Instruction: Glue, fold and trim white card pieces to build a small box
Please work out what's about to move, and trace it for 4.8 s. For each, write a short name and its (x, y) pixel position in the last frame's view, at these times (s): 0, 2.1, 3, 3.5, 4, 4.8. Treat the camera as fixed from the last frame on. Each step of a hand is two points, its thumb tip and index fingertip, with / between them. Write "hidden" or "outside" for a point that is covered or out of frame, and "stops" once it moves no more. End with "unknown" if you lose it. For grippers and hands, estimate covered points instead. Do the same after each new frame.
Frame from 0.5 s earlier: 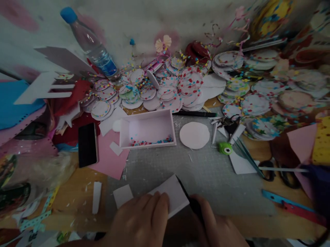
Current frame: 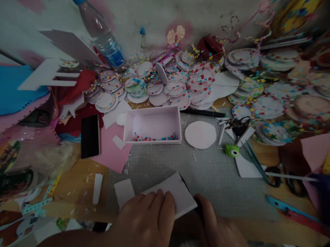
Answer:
large white card panel: (168, 198) hidden (162, 217) (164, 227) (163, 235) (162, 232)
black utility knife: (199, 207) outside outside (210, 227) (203, 225) (200, 215)
right hand: (210, 221)/(191, 199) (189, 230)/(184, 214) (231, 235)/(222, 216) (208, 233)/(201, 216) (209, 241)/(193, 225) (208, 236)/(194, 223)

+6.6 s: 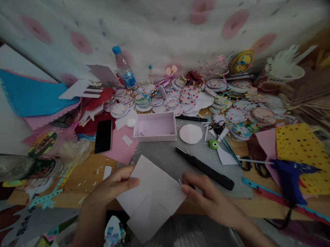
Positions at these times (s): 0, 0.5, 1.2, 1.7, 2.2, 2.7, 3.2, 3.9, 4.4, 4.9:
large white card panel: (151, 198) (153, 202) (155, 166) (164, 185) (164, 187) (164, 185) (163, 184) (160, 172) (133, 173) (157, 173)
black utility knife: (206, 169) (206, 169) (200, 163) (201, 196) (197, 198) (194, 195) (191, 191) (190, 190) (200, 169) (207, 179)
left hand: (139, 178)/(147, 174) (142, 183)/(152, 175) (141, 174)/(155, 168) (160, 201)/(174, 185) (164, 199)/(173, 186) (164, 196)/(173, 184) (162, 194)/(172, 182) (150, 173)/(159, 171) (123, 168)/(123, 159) (137, 185)/(150, 174)
right hand: (185, 183)/(190, 197) (182, 183)/(189, 203) (199, 167)/(203, 162) (203, 209)/(199, 202) (199, 209)/(194, 200) (196, 207)/(192, 204) (198, 209)/(188, 204) (195, 201)/(191, 197) (191, 176)/(194, 169) (195, 174)/(195, 172)

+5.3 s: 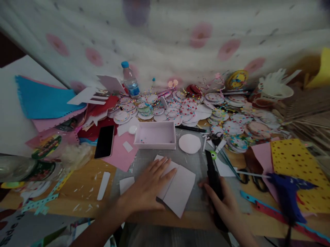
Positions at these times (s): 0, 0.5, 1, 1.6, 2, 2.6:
large white card panel: (173, 184) (237, 202) (169, 178) (178, 177) (156, 172) (160, 200)
black utility knife: (215, 189) (270, 184) (233, 190) (213, 183) (206, 184) (192, 195)
left hand: (166, 210)/(176, 171) outside/(217, 167) (173, 207)/(168, 160) (163, 197)/(158, 161) (151, 179)/(147, 173) (135, 212)/(161, 188)
right hand: (205, 183)/(206, 182) (261, 197)/(255, 185) (224, 188)/(223, 183) (201, 177)/(204, 173) (196, 179)/(194, 175) (189, 200)/(187, 190)

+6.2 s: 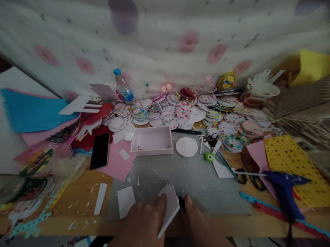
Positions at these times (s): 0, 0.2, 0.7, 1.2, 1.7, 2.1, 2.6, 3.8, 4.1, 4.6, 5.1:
large white card panel: hidden hidden (133, 206) (147, 201) (170, 187) (170, 187) (170, 187) (169, 193) (171, 193) (168, 192) (144, 186)
black utility knife: (181, 202) (180, 200) (187, 202) (202, 214) (215, 205) (215, 200) (214, 199) (202, 195) (199, 199) (196, 195) (205, 200)
thin white card sliver: hidden hidden (180, 179) (171, 185) (162, 190) hidden hidden hidden hidden hidden hidden
right hand: (191, 214)/(182, 203) (190, 211)/(183, 197) (187, 210)/(184, 200) (195, 217)/(195, 223) (207, 199)/(204, 206) (205, 189)/(206, 194) (205, 189)/(203, 192) (185, 189)/(193, 183) (182, 194)/(190, 183) (179, 193)/(186, 185) (195, 189)/(193, 187)

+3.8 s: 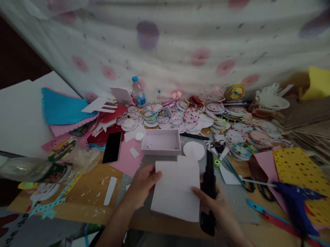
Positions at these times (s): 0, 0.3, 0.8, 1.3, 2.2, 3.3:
large white card panel: (177, 188) (179, 189) (176, 188) (154, 179) (169, 209) (171, 208)
black utility knife: (209, 193) (206, 197) (203, 194) (211, 200) (206, 222) (202, 220)
left hand: (165, 174)/(166, 170) (167, 183)/(164, 189) (166, 178)/(162, 187) (152, 176)/(142, 187) (162, 217)/(172, 202) (161, 216)/(172, 200)
right hand: (192, 185)/(200, 183) (190, 190)/(197, 183) (186, 189)/(193, 184) (202, 188)/(199, 188) (202, 228)/(198, 214) (201, 229)/(193, 218)

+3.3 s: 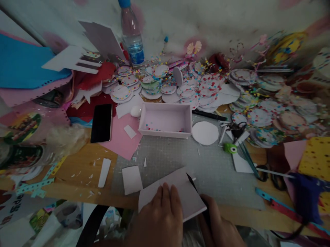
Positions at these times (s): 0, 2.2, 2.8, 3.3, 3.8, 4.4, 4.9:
large white card panel: (173, 197) hidden (161, 194) (159, 180) (191, 189) (229, 197) (224, 183)
black utility knife: (203, 204) (186, 182) (207, 199) (235, 191) (232, 193) (276, 189) (263, 186)
small rectangular white card offcut: hidden hidden (179, 169) (179, 169) (179, 169) (179, 169) (148, 158)
right hand: (202, 213)/(194, 200) (199, 198)/(189, 177) (202, 200)/(194, 184) (221, 179)/(218, 171) (219, 178)/(220, 171) (253, 184)/(251, 175) (244, 172)/(249, 168)

